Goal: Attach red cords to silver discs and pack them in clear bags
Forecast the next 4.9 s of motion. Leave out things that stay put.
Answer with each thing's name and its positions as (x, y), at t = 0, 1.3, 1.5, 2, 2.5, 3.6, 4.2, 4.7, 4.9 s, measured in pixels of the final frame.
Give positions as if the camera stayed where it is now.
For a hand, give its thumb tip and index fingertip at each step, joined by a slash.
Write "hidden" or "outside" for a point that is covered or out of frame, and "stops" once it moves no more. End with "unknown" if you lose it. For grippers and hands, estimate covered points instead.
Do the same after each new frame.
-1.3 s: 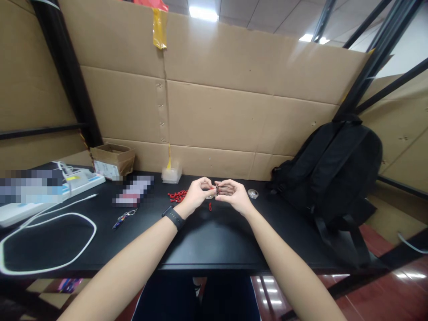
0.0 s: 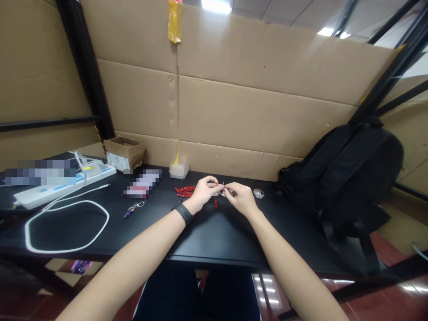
silver disc with red cord: (223, 189) (211, 185) stops
short red cord: (216, 203) (216, 203) (216, 203) (216, 203) (216, 205) (208, 182) (208, 178) (214, 190) (207, 190)
left hand: (224, 187)/(218, 185) (211, 182)/(212, 185) (209, 183)/(209, 185) (207, 195)/(212, 194) (215, 204)/(216, 205) (209, 183)/(206, 184) (210, 180)/(210, 179) (216, 192)/(214, 191) (221, 193)/(218, 190)
right hand: (226, 190)/(223, 190) (239, 187)/(237, 187) (244, 189)/(241, 188) (257, 195)/(256, 187) (256, 197)/(254, 189) (257, 196)/(254, 192) (256, 197)/(254, 192) (252, 191)/(252, 184) (236, 191)/(234, 185)

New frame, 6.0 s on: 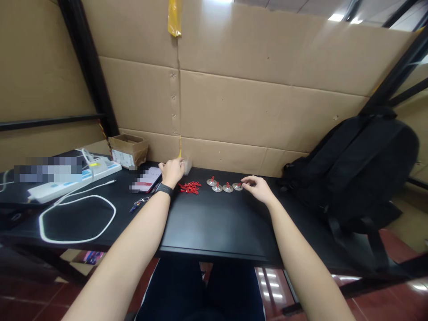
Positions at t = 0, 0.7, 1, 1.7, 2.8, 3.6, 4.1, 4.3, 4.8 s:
silver disc with red cord: (228, 188) (228, 188) (228, 188) hidden (230, 189) (230, 179) stops
silver disc with red cord: (238, 186) (238, 186) (238, 186) (238, 186) (237, 189) (240, 179) (232, 182) stops
small clear plastic bag: hidden (178, 159) (190, 168) (229, 201) (222, 204) stops
left hand: (184, 163)/(185, 159) (176, 157)/(174, 150) (193, 160)/(194, 161) (233, 199)/(238, 195) (227, 188)/(232, 186) (227, 179)/(227, 180) stops
right hand: (243, 185)/(241, 182) (244, 185)/(243, 180) (246, 185)/(244, 179) (245, 186)/(242, 180) (241, 188)/(237, 187) (240, 178)/(239, 179) (233, 186)/(231, 176) (232, 192)/(230, 175) (230, 192)/(229, 175)

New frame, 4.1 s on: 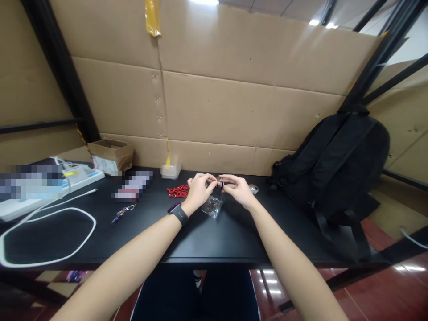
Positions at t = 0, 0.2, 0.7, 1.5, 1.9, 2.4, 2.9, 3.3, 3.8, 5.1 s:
silver disc with red cord: (219, 183) (219, 183) (218, 182) (218, 181) (217, 181) (230, 180) (229, 192) (229, 200) (225, 200) (218, 193)
silver disc with red cord: (221, 183) (220, 183) (219, 182) (219, 181) (218, 181) (231, 180) (230, 192) (230, 200) (226, 200) (219, 193)
small clear plastic bag: (213, 207) (213, 207) (213, 207) (213, 207) (213, 207) (220, 209) (219, 197) (219, 195) stops
left hand: (216, 182)/(217, 183) (216, 181)/(216, 182) (214, 180)/(215, 181) (217, 179)/(217, 179) (217, 178)/(217, 179) (216, 209)/(224, 212) (221, 216)/(228, 207) (224, 215)/(230, 208) (224, 217)/(231, 208) (220, 220)/(228, 208)
right hand: (222, 187)/(220, 177) (222, 193)/(219, 176) (219, 194)/(219, 176) (219, 184)/(218, 173) (217, 190)/(218, 173) (230, 186)/(230, 171) (231, 199)/(231, 193) (232, 205)/(232, 202) (229, 206)/(228, 200) (225, 197)/(225, 193)

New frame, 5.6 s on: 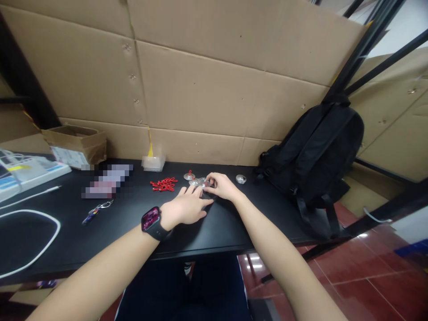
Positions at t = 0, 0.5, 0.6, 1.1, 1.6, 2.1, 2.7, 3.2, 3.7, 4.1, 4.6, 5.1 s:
silver disc with red cord: (203, 184) (207, 184) (207, 186) (210, 186) (208, 190) (212, 191) (208, 185) (208, 178) (196, 163) (187, 160) (180, 162) (179, 163)
silver disc with red cord: (205, 184) (208, 184) (208, 186) (211, 186) (209, 190) (213, 191) (209, 185) (210, 177) (197, 163) (188, 160) (181, 162) (180, 163)
small clear plastic bag: (203, 186) (211, 193) (211, 192) (210, 188) (207, 188) (211, 191) (209, 185) (209, 178) (195, 164) (187, 161) (178, 162) (178, 163)
left hand: (206, 213)/(214, 202) (200, 204)/(208, 194) (199, 199)/(205, 189) (206, 193)/(204, 194) (200, 186)/(200, 182) (207, 193)/(204, 192) (202, 186)/(205, 188) (208, 183)/(205, 185) (195, 172)/(192, 177) (170, 171)/(172, 175) (177, 174)/(183, 172) (183, 177)/(190, 177)
right hand: (205, 190)/(207, 183) (213, 185)/(212, 182) (219, 187)/(216, 184) (215, 192)/(215, 189) (214, 189)/(215, 186) (219, 195)/(211, 190) (215, 187)/(213, 188) (215, 177)/(216, 181) (201, 165)/(203, 165) (190, 163)/(191, 160) (188, 162)/(189, 161) (196, 183)/(193, 177)

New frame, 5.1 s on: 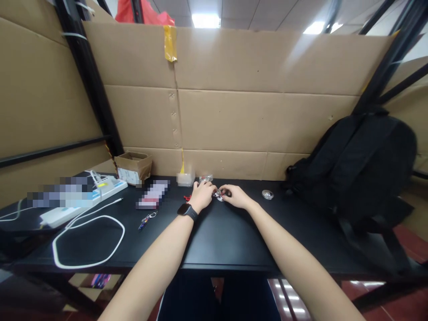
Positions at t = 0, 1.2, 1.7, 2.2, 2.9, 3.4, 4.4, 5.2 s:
silver disc with red cord: hidden (217, 193) (223, 191) (224, 191) (226, 189) (224, 195) (223, 196) (226, 193)
silver disc with red cord: (220, 196) (232, 203) (231, 195) (230, 190) (229, 189) (226, 195) (224, 196) (228, 193)
left hand: (211, 193)/(217, 193) (217, 190)/(216, 192) (221, 189)/(221, 189) (223, 188)/(223, 189) (225, 188)/(225, 190) (223, 195)/(222, 197) (191, 175)/(183, 168) (187, 167)/(187, 165)
right hand: (223, 198)/(220, 193) (235, 200)/(234, 202) (236, 190)/(235, 191) (234, 187)/(234, 188) (228, 187)/(230, 188) (226, 202)/(222, 193) (223, 202)/(220, 192) (225, 197)/(224, 187)

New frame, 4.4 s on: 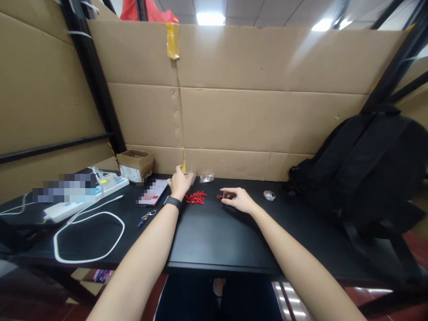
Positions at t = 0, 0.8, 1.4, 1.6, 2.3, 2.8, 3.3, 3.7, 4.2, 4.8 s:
silver disc with red cord: (223, 195) (227, 192) (245, 185) (244, 197) (233, 198) (232, 198) (229, 198) (225, 195) (227, 194) (228, 193)
silver disc with red cord: (224, 195) (228, 192) (247, 185) (246, 197) (235, 198) (233, 198) (230, 198) (226, 195) (228, 194) (229, 193)
small clear plastic bag: hidden (189, 171) (231, 196) (228, 193) (224, 193) (224, 193) (225, 195) (224, 195) (227, 198) (227, 199)
left hand: (191, 174)/(184, 167) (187, 165)/(187, 163) (235, 212)/(240, 207) (236, 213)/(238, 204) (235, 213)/(238, 206) (234, 215)/(239, 206) (232, 215)/(237, 208) (224, 212)/(229, 208) (226, 210)/(226, 211) (222, 198)/(223, 193)
right hand: (223, 201)/(220, 191) (225, 197)/(224, 187) (245, 192)/(245, 182) (244, 203)/(244, 195) (235, 201)/(237, 199) (233, 201)/(236, 198) (232, 199)/(237, 195) (230, 198)/(231, 190) (228, 196)/(232, 188) (236, 204)/(233, 197)

